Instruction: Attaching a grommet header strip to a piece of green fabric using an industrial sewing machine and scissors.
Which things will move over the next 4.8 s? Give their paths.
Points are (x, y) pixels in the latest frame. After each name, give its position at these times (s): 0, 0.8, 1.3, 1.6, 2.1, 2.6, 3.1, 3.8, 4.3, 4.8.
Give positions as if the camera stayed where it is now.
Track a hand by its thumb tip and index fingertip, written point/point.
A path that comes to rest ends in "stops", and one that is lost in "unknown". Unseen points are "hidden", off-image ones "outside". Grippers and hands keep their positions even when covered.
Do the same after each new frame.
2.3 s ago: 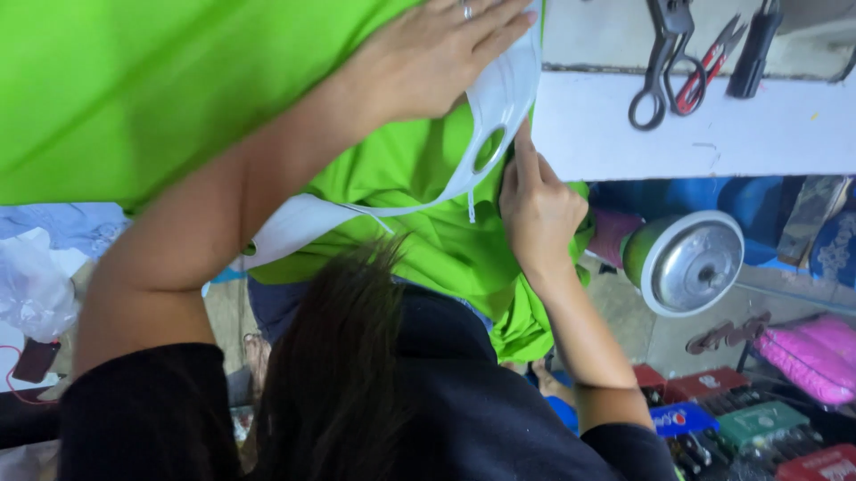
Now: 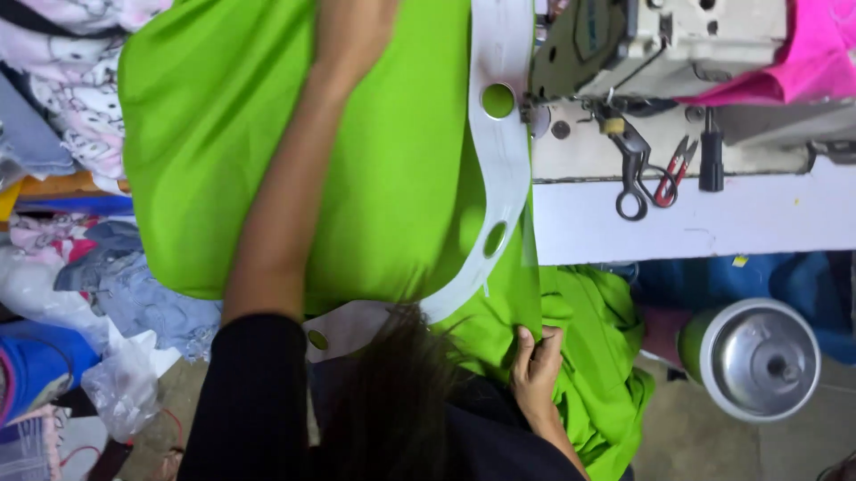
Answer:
green fabric: (361, 174) (355, 190) (369, 187) (370, 188) (364, 202) (360, 194) (363, 180) (345, 172) (352, 213) (358, 213)
white grommet strip: (503, 194) (485, 260) (491, 267) (493, 274) (499, 283) (499, 267) (498, 248) (507, 224) (476, 236) (476, 236)
right hand: (527, 330)/(530, 330) (547, 366)/(542, 333) (529, 364)/(527, 320) (521, 357)/(519, 316) (517, 351)/(514, 313) (525, 330)/(523, 295) (529, 310)/(528, 274) (508, 309)/(536, 282) (558, 389)/(586, 356) (539, 417)/(532, 372)

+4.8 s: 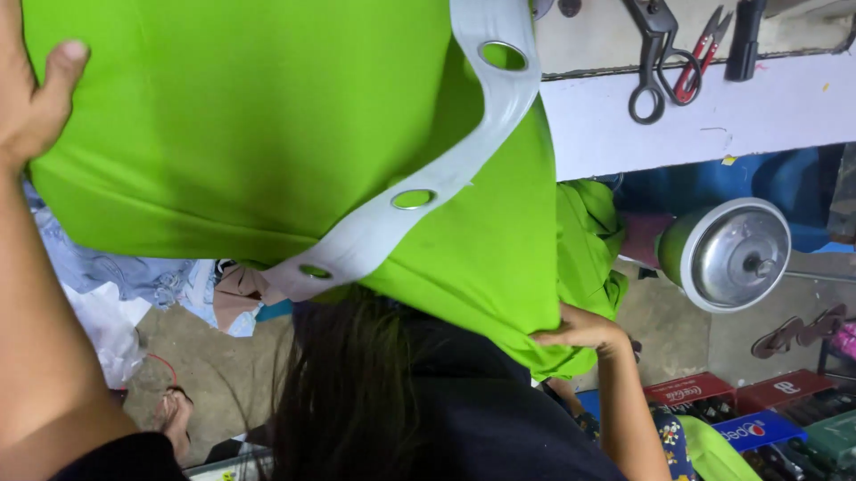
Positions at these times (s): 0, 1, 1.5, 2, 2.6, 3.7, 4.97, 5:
green fabric: (321, 140) (338, 120) (332, 129) (331, 130) (321, 131) (307, 79) (336, 125) (342, 125)
white grommet strip: (461, 160) (495, 195) (499, 205) (496, 200) (495, 201) (493, 147) (476, 161) (476, 161)
left hand: (74, 39)/outside (530, 194)/(566, 145) (512, 198)/(548, 166) (501, 198)/(531, 164) (492, 185)/(525, 157) (491, 99)/(530, 75) (185, 40)/outside (220, 52)/outside
right hand: (534, 342)/(524, 297) (533, 270)/(539, 249) (517, 272)/(521, 247) (525, 267)/(522, 239) (520, 255)/(514, 228) (526, 192)/(523, 155) (523, 278)/(529, 257) (524, 279)/(529, 257)

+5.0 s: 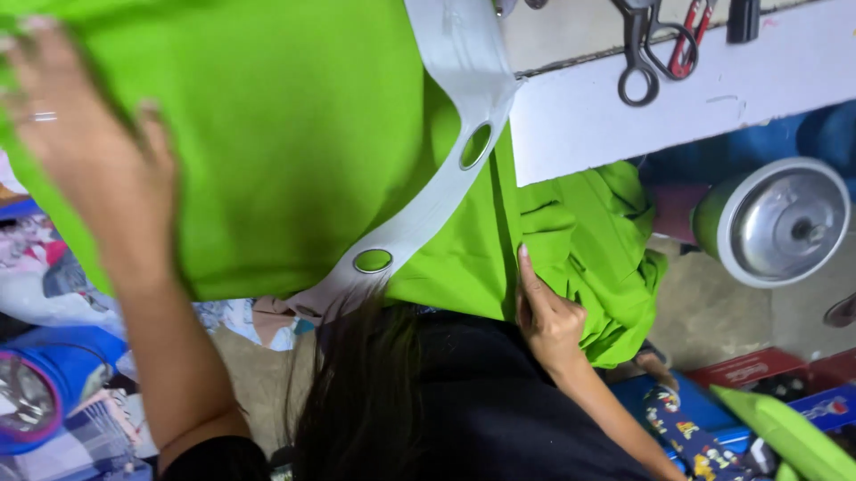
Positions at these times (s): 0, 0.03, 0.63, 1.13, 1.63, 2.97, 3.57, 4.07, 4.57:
green fabric: (308, 160) (314, 159) (266, 110) (313, 134) (282, 142) (291, 148) (292, 156) (299, 129) (304, 120)
white grommet strip: (461, 167) (461, 167) (419, 151) (484, 192) (479, 178) (462, 160) (462, 160) (471, 160) (524, 182)
left hand: (156, 104)/(60, 28) (189, 108)/(98, 14) (478, 113)/(495, 76) (468, 172)/(506, 125) (461, 181)/(493, 104) (145, 189)/(48, 152) (57, 105)/outside (427, 200)/(490, 185) (515, 210)/(550, 166)
right hand: (526, 281)/(527, 260) (527, 281)/(526, 261) (525, 280)/(531, 262) (525, 274)/(528, 255) (524, 259)/(518, 238) (493, 317)/(510, 328) (518, 306)/(535, 323) (502, 219)/(504, 223) (541, 271)/(548, 272)

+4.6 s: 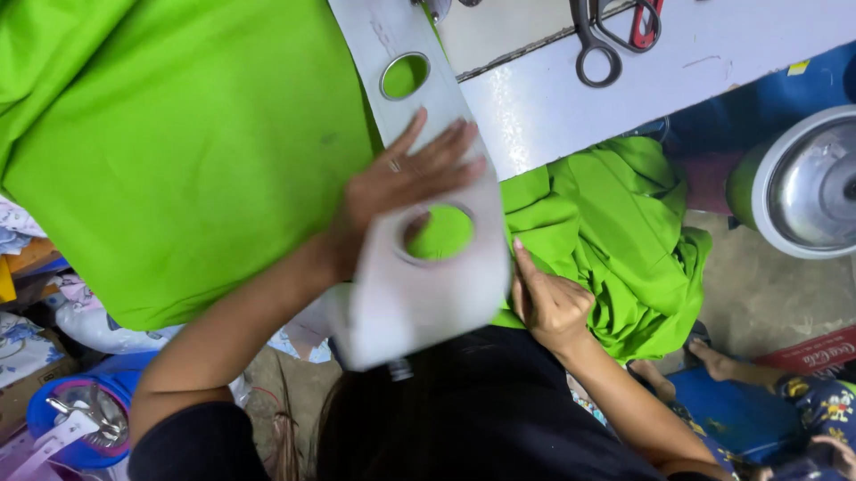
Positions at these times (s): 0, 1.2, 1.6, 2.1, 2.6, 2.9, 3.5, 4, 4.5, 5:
green fabric: (254, 154) (262, 177) (245, 166) (242, 142) (214, 124) (171, 166) (160, 175) stops
white grommet strip: (441, 187) (442, 197) (445, 185) (445, 157) (433, 142) (416, 144) stops
left hand: (440, 216)/(469, 167) (442, 217)/(471, 183) (440, 189)/(470, 159) (424, 157)/(460, 123) (413, 152)/(447, 106) (320, 173)/(321, 126) outside outside (414, 26)/outside (395, 19)/outside
right hand: (524, 268)/(529, 269) (503, 259)/(517, 279) (505, 235)/(513, 256) (515, 214)/(516, 244) (499, 191)/(490, 161) (536, 136)/(532, 118) outside outside (416, 94)/(434, 83) (433, 156)/(449, 153)

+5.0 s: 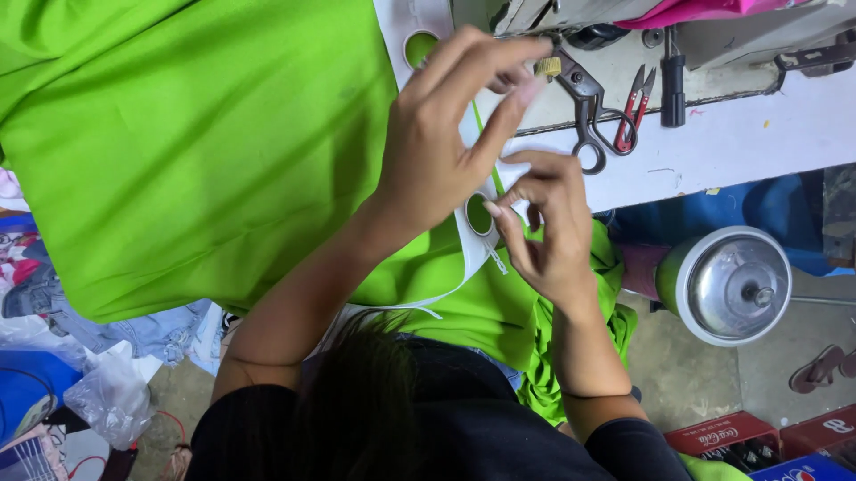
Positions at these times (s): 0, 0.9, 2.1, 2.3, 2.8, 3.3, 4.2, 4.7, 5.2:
large black scissors: (587, 100) (577, 101) (469, 262) (459, 261) (619, 132) (581, 77) stops
left hand: (527, 93)/(547, 65) (324, 223)/(326, 240) (387, 257)/(394, 254) (382, 251)/(389, 249) (473, 86)/(422, 20) (444, 139)/(444, 144) (441, 126)/(451, 129) (438, 109)/(448, 105) (455, 82)/(468, 66)
right hand: (494, 196)/(507, 196) (577, 161)/(603, 117) (500, 361)/(495, 300) (468, 332)/(486, 298) (583, 186)/(626, 171) (527, 160)/(525, 133) (584, 21)/(582, 23) (589, 8)/(582, 14) (583, 8)/(576, 16)

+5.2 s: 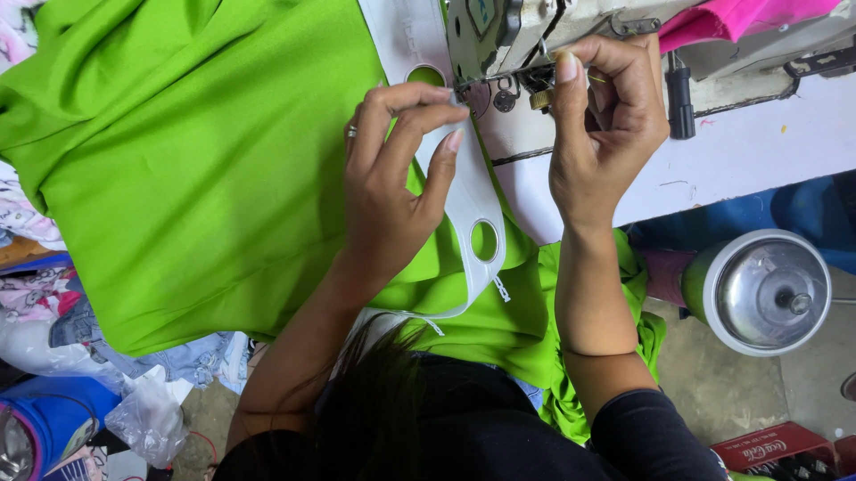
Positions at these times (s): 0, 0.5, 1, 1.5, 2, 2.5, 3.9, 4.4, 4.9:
large black scissors: (573, 121) (573, 121) (573, 121) (573, 121) (573, 121) (573, 121) (581, 142) (524, 258) (491, 232)
left hand: (452, 129)/(464, 113) (500, 64)/(519, 57) (485, 72)/(500, 58) (558, 30)/(536, 48) (450, 144)/(465, 176) (402, 183)/(412, 201) (422, 111)/(428, 123) (442, 125)/(442, 128) (437, 137)/(434, 141)
right hand: (572, 54)/(566, 60) (565, 47)/(564, 60) (568, 50)/(571, 59) (566, 47)/(564, 50) (484, 142)/(497, 118) (423, 153)/(402, 170) (582, 202)/(598, 138) (617, 329)/(515, 268) (542, 250)/(483, 276)

